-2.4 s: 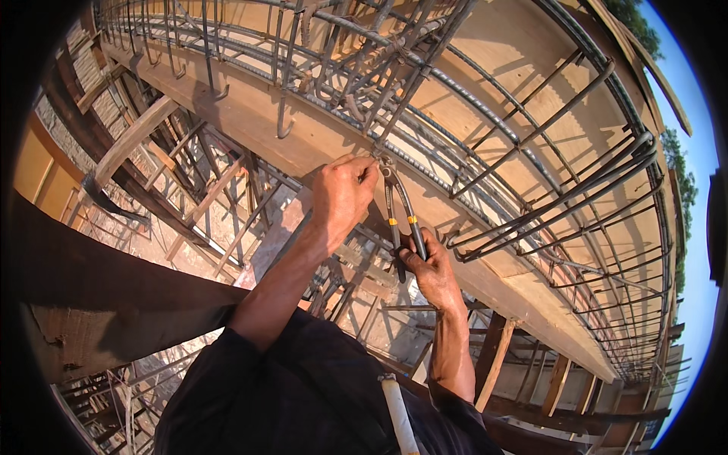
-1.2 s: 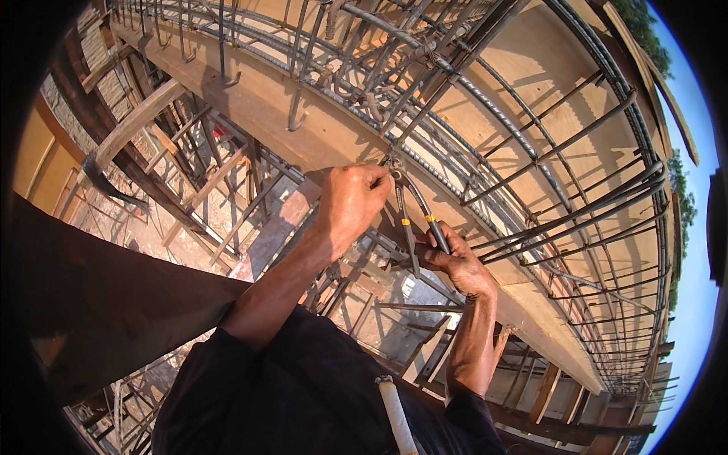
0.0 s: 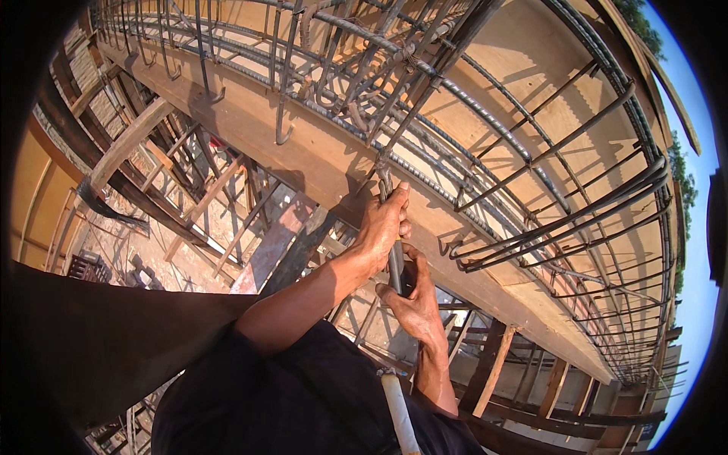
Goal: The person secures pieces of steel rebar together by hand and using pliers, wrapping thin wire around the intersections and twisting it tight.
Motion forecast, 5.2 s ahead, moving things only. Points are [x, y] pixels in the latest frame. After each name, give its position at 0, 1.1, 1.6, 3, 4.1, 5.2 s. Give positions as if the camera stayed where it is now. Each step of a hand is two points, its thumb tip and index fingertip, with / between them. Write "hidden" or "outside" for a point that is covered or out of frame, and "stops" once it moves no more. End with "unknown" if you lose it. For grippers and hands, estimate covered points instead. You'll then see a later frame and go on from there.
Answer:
pliers with black and yellow handles: [391, 227] [392, 232] [387, 230] [370, 231] [383, 231] [389, 234]
left hand: [409, 183]/[405, 206] [411, 180]/[399, 203] [417, 180]/[394, 201] [372, 147]/[363, 137] [388, 176]/[383, 190] [380, 181]/[405, 190]
right hand: [381, 274]/[398, 251] [376, 268]/[398, 247] [384, 264]/[369, 268] [346, 264]/[353, 252] [385, 280]/[369, 269] [396, 270]/[374, 263]

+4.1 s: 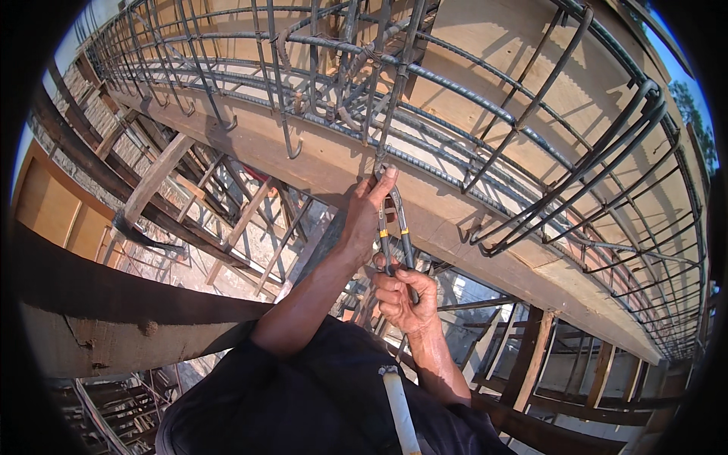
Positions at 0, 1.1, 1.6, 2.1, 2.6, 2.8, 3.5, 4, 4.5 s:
pliers with black and yellow handles: [394, 225] [400, 228] [400, 230] [403, 225] [399, 220] [404, 224] [412, 226] [418, 226] [424, 219]
left hand: [390, 172]/[390, 187] [384, 178]/[411, 182] [413, 179]/[396, 209] [412, 177]/[417, 198] [415, 176]/[398, 208] [416, 174]/[400, 204] [398, 176]/[418, 199] [423, 174]/[410, 198] [423, 172]/[425, 191]
right hand: [401, 273]/[385, 264] [410, 261]/[390, 258] [395, 268]/[410, 254] [398, 259]/[403, 276] [396, 262]/[389, 269] [388, 281]/[426, 251] [413, 286]/[413, 273] [416, 286]/[459, 241] [424, 254]/[440, 251]

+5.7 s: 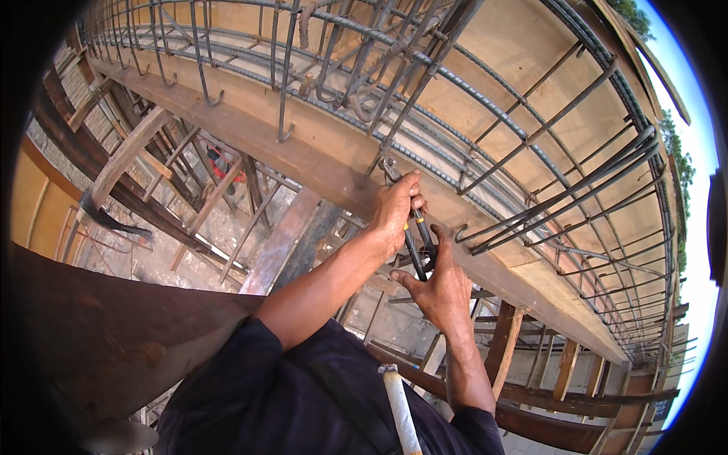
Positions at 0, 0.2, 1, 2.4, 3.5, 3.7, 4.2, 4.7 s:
pliers with black and yellow handles: [412, 220] [410, 221] [394, 226] [398, 219] [401, 215] [404, 222] [397, 222] [398, 222]
left hand: [420, 168]/[415, 187] [425, 172]/[417, 196] [399, 160]/[403, 176] [407, 182]/[411, 194] [373, 156]/[373, 140] stops
right hand: [402, 273]/[433, 243] [406, 258]/[422, 246] [389, 270]/[389, 249] [394, 259]/[412, 241] [401, 247]/[422, 232] [412, 249]/[394, 245] [396, 240]/[385, 235] [401, 238]/[389, 231]

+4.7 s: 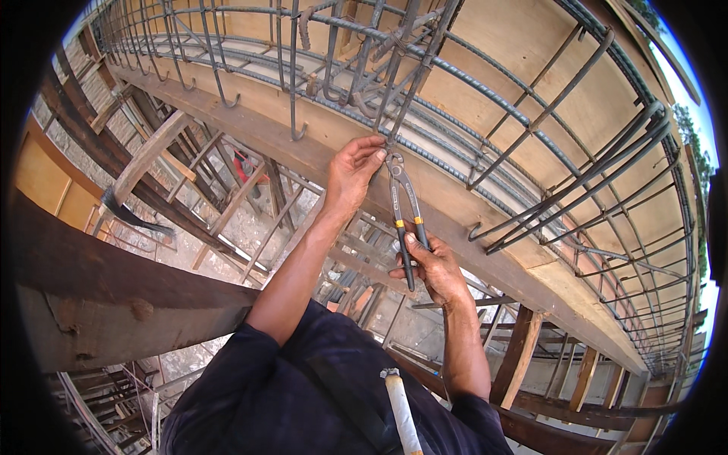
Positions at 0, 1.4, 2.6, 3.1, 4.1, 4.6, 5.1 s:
pliers with black and yellow handles: [407, 217] [386, 213] [339, 195] [345, 195] [350, 200] [351, 200] [355, 195]
thin tie wire: [389, 148] [379, 298] [387, 152] stops
left hand: [383, 151]/[378, 140] [378, 165]/[396, 163] [313, 150]/[344, 151] [327, 151]/[357, 154] [329, 155]/[361, 158] [331, 155]/[362, 158] [334, 152]/[363, 151]
right hand: [409, 233]/[400, 228] [370, 313]/[369, 309] [387, 156]/[391, 146] [385, 159]/[389, 151] [404, 152]/[396, 149] [395, 151]/[390, 152] [393, 156]/[410, 162]

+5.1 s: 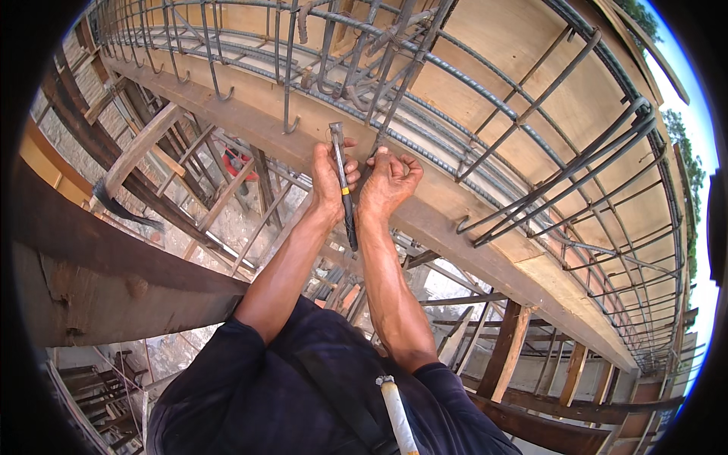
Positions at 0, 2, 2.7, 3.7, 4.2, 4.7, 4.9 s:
pliers with black and yellow handles: [345, 188] [342, 190] [380, 189] [358, 178] [368, 183] [351, 171] [360, 182]
thin tie wire: [380, 148] [387, 137] hidden [412, 224] [409, 226] [405, 263] [393, 259]
left hand: [325, 144]/[354, 145] [320, 147]/[347, 146] [362, 138]/[380, 145] [326, 125]/[346, 121] [335, 125]/[361, 122] [323, 109]/[346, 109] [345, 120]/[365, 127]
right hand: [383, 149]/[399, 156] [391, 140]/[401, 139] [369, 209]/[383, 187] [397, 235]/[401, 230] [403, 231]/[398, 228] [409, 267]/[417, 255] [397, 261]/[432, 224]

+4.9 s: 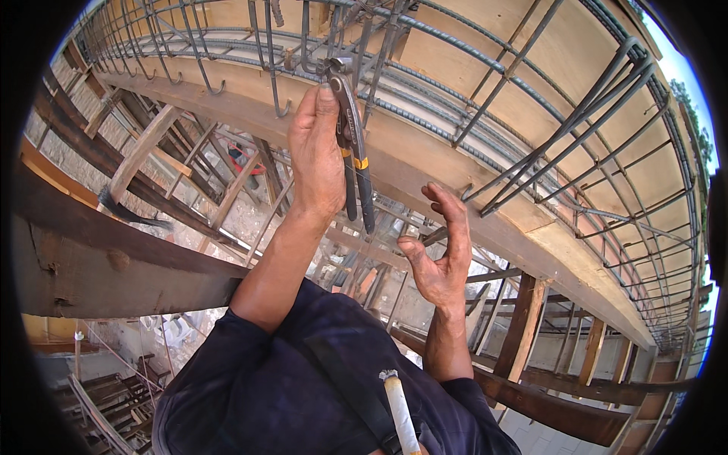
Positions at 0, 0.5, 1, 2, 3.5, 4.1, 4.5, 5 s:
pliers with black and yellow handles: [353, 150] [321, 138] [354, 155] [343, 140] [393, 183] [411, 193] [403, 197] [396, 206]
thin tie wire: [399, 233] [358, 221] [375, 192] hidden [381, 217] hidden hidden hidden
left hand: [330, 88]/[354, 94] [278, 76]/[312, 74] [328, 84]/[356, 88] [313, 85]/[336, 94] [391, 120]/[403, 137] [397, 137]/[402, 145] [390, 138]/[393, 145] [385, 137]/[388, 143]
right hand: [399, 232]/[433, 191] [365, 217]/[366, 201] [368, 200]/[362, 199] [388, 222]/[411, 201] [374, 222]/[371, 213] [366, 216]/[419, 170] [381, 213]/[409, 177] [376, 237]/[397, 188]

